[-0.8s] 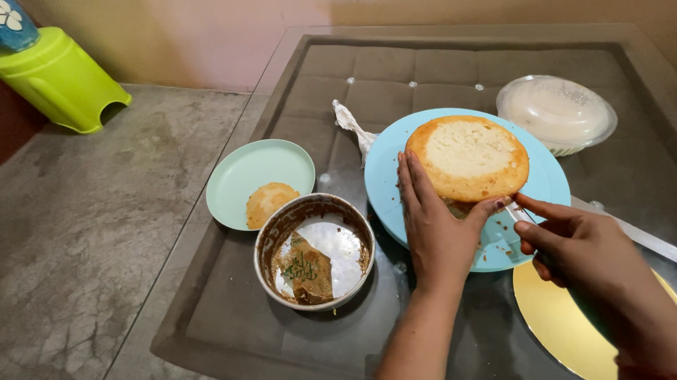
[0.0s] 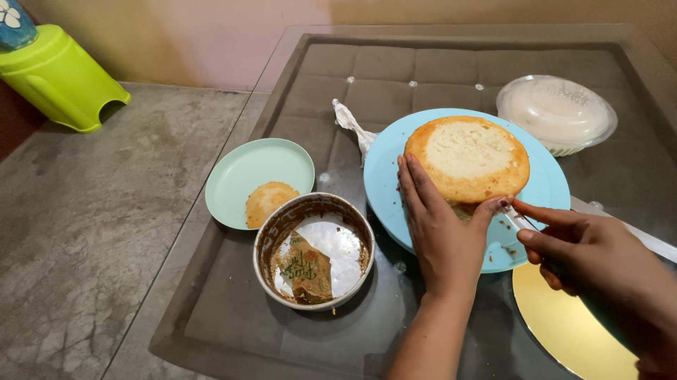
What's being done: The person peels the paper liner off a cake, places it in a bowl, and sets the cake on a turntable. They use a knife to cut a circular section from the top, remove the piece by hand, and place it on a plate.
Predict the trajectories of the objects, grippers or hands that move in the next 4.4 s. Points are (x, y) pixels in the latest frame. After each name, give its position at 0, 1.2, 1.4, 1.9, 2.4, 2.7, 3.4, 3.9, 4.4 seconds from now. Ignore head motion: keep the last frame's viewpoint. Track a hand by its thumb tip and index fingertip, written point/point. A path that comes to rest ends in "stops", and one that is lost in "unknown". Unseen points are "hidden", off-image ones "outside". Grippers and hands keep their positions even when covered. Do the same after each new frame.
right hand: (526, 238)/(517, 217) (513, 233)/(508, 212) (521, 239)/(515, 218) (521, 230)/(519, 209) (530, 235)/(525, 211) (523, 232)/(519, 209) (520, 232)/(514, 213) (525, 237)/(520, 218) (522, 219)/(524, 201)

